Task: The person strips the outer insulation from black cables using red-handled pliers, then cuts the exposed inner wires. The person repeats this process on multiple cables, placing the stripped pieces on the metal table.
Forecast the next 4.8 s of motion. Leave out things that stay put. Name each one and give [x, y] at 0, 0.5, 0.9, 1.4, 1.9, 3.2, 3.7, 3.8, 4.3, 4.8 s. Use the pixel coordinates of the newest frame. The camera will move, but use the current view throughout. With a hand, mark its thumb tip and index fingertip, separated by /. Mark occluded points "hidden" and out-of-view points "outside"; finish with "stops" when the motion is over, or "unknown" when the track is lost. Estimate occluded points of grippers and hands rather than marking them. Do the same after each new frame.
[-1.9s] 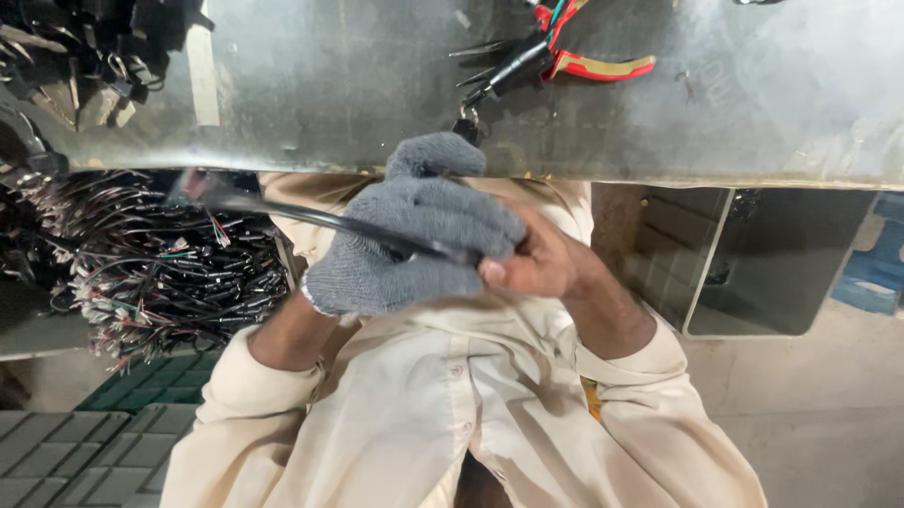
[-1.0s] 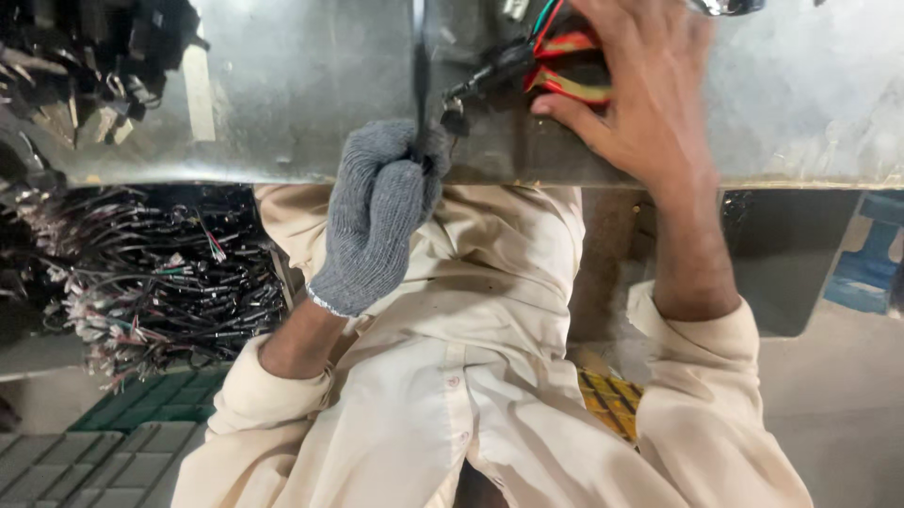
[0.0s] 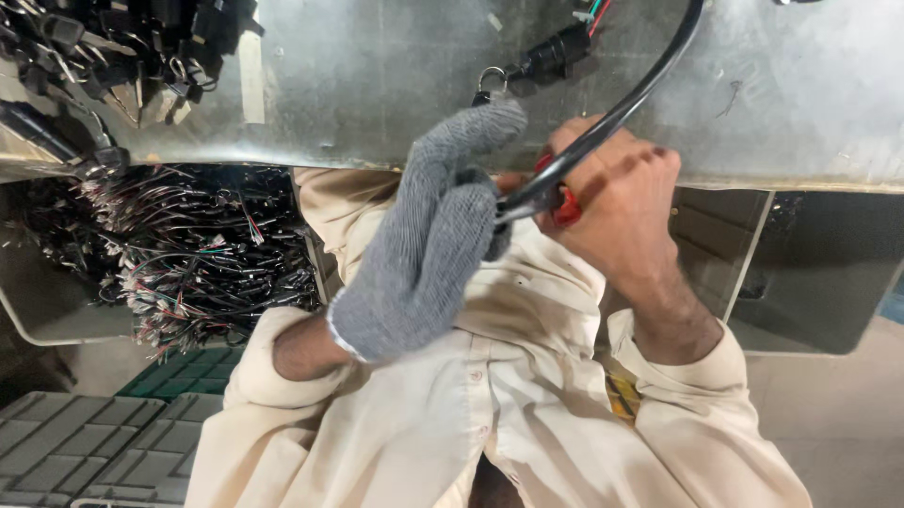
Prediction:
red-handled needle-nose pliers: [557, 195] [543, 203] [552, 214] [538, 213] [560, 212] [775, 44] stops
black cable with key switch: [568, 158] [552, 144] [569, 161] [555, 151] [574, 176] hidden hidden hidden hidden hidden
black cable with key switch: [571, 42] [571, 42] [571, 42] [571, 42] [571, 42] [390, 369] [466, 153] [384, 93] [661, 335] [484, 100]
left hand: [485, 237]/[498, 152] [520, 244]/[482, 141] [524, 243]/[495, 140] [476, 218]/[483, 151] [486, 270]/[501, 183] [506, 195]/[522, 189] [474, 186]/[492, 154] [485, 144]/[505, 150] [588, 375]/[610, 326] [466, 167]/[491, 113]
right hand: [516, 178]/[556, 170] [519, 203]/[524, 168] [527, 213]/[540, 185] [508, 226]/[542, 191] [516, 200]/[534, 166] [420, 364]/[396, 333] [509, 222]/[526, 204] [535, 236]/[552, 205] outside [567, 140]/[570, 68]

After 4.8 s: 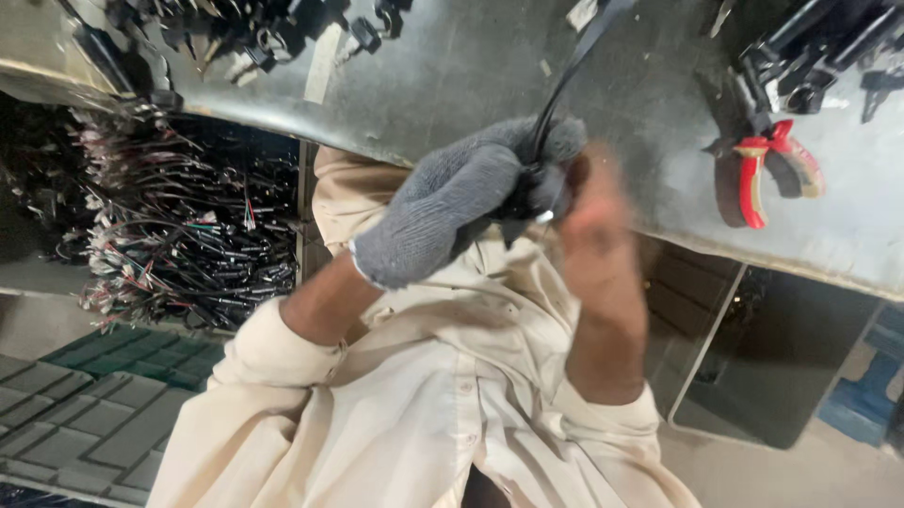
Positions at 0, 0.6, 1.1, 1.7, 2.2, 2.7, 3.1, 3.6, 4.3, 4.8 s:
red-handled needle-nose pliers: [763, 143] [763, 143] [763, 143] [763, 143] [763, 143] [763, 143] [774, 175] [568, 227] [545, 237] [543, 230]
black cable with key switch: [544, 130] [424, 194] [429, 189] [492, 188] [425, 240] [510, 115] [580, 155] [598, 173] [563, 187] [569, 177]
left hand: [511, 184]/[536, 146] [512, 225]/[501, 192] [515, 246]/[499, 137] [541, 284]/[582, 227] [533, 285]/[542, 263] [492, 172]/[510, 138] [521, 214]/[540, 191] [499, 221]/[519, 163] [521, 269]/[494, 164] [461, 234]/[478, 180]
right hand: [589, 187]/[603, 127] [542, 229]/[540, 185] [518, 245]/[533, 203] [541, 265]/[519, 247] [510, 296]/[494, 228] [609, 187]/[677, 152] [785, 183]/[775, 164] [528, 207]/[558, 188] [501, 216]/[535, 200] [519, 235]/[548, 217]

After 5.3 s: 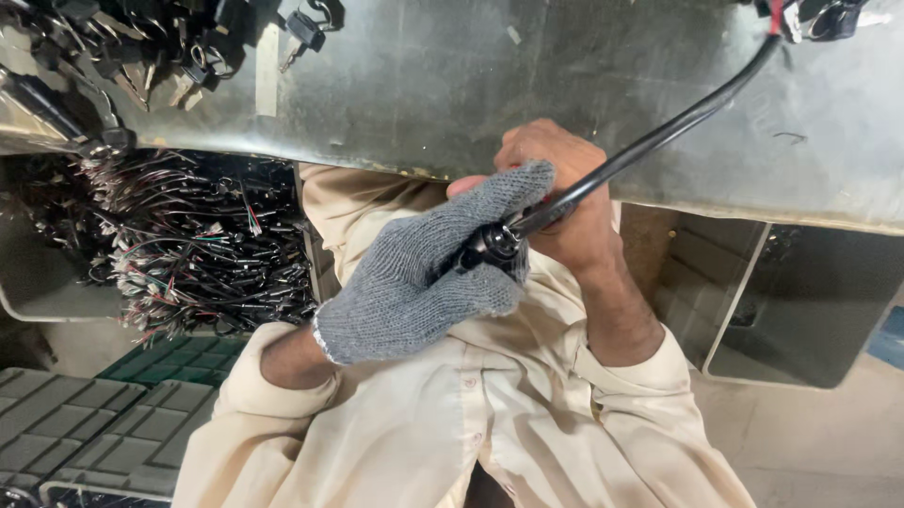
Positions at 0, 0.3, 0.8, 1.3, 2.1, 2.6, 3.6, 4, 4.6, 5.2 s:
red-handled needle-nose pliers: [530, 202] [527, 196] [614, 80] stops
black cable with key switch: [593, 181] [548, 121] hidden hidden hidden hidden hidden hidden hidden hidden
black cable with key switch: hidden hidden hidden hidden [649, 302] [468, 96] [458, 111] [421, 153] [409, 155] [468, 148]
left hand: [512, 293]/[521, 178] [498, 215]/[474, 120] [242, 3]/outside [538, 174]/[516, 49] [555, 184]/[586, 158] [478, 142]/[522, 110] [505, 140]/[508, 91] [501, 201]/[506, 171] [511, 213]/[498, 143] [518, 230]/[535, 165]
right hand: [471, 198]/[514, 181] [501, 188]/[519, 157] unknown

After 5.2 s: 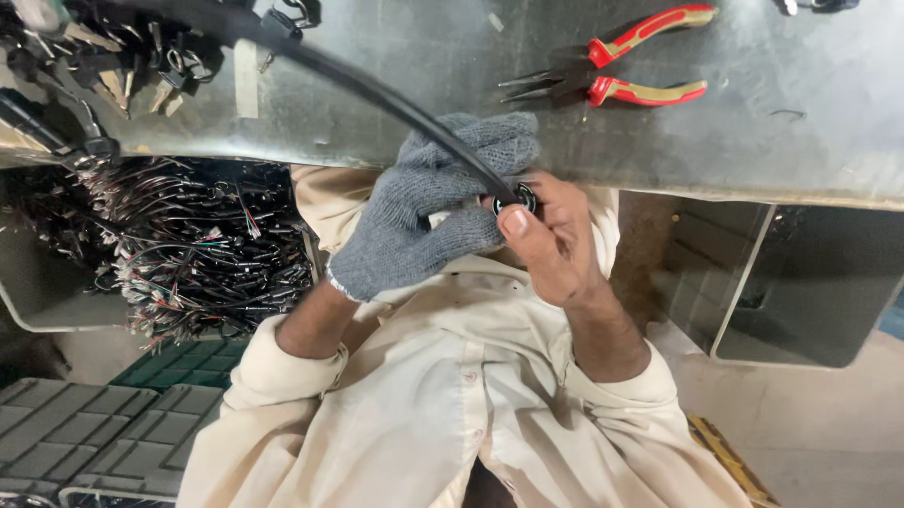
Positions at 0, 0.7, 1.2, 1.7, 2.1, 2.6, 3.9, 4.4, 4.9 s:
red-handled needle-nose pliers: [600, 72] [600, 72] [600, 72] [682, 140] [548, 185] [537, 201] [519, 161] [580, 69] [580, 69]
black cable with key switch: [452, 144] [442, 168] [437, 75] [538, 133] [558, 151] [531, 152] [516, 108] hidden hidden
left hand: [505, 225]/[519, 159] [493, 225]/[481, 222] [439, 138]/[448, 91] [496, 217]/[500, 161] [507, 243]/[477, 123] [511, 235]/[471, 129] [474, 197]/[450, 103] [338, 46]/outside [537, 161]/[522, 79]
right hand: [514, 216]/[498, 211] [510, 240]/[463, 183] [480, 182]/[560, 56] [655, 162]/[619, 127] [500, 168]/[556, 161] [526, 201]/[544, 171] [502, 162]/[525, 128] unknown

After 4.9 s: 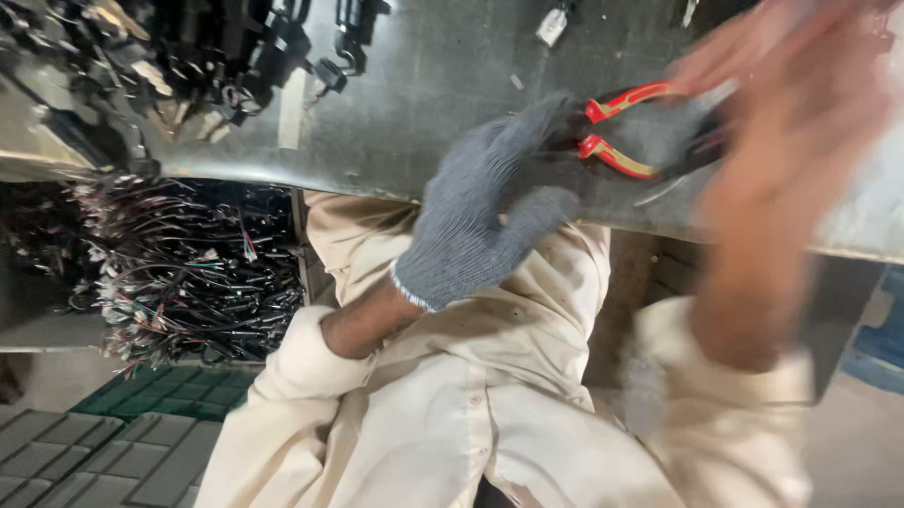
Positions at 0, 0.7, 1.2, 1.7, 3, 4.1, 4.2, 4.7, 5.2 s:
red-handled needle-nose pliers: [593, 128] [593, 128] [593, 128] [593, 128] [593, 128] [593, 128] [593, 128] [593, 128] [640, 210]
black cable with key switch: hidden [612, 192] [390, 189] [637, 329] [422, 207] [383, 257] [444, 217] [459, 125] [572, 192]
left hand: [554, 204]/[545, 135] [486, 208]/[485, 174] [438, 169]/[457, 134] [599, 343]/[604, 329] [517, 245]/[494, 158] [485, 300]/[500, 270] [490, 266]/[496, 253] [457, 184]/[459, 135] [509, 242]/[528, 199]

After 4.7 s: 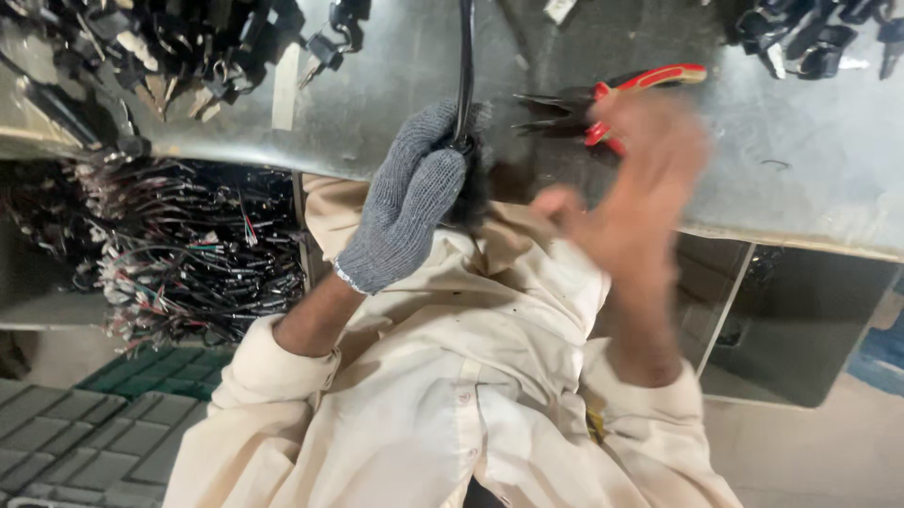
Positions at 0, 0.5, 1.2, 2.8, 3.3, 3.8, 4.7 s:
red-handled needle-nose pliers: [599, 113] [657, 202] [551, 215] [546, 214] [599, 91] stops
black cable with key switch: [465, 106] [585, 181] [546, 173] [526, 199] hidden hidden hidden
left hand: [461, 169]/[465, 117] [515, 234]/[537, 188] [520, 273]/[503, 173] [508, 245]/[512, 150] outside [515, 198]/[514, 118] [577, 277]/[581, 219]
right hand: [517, 209]/[585, 111] [586, 210]/[589, 155] [518, 216]/[531, 183] [513, 216]/[536, 196] [595, 62]/[669, 2] unknown

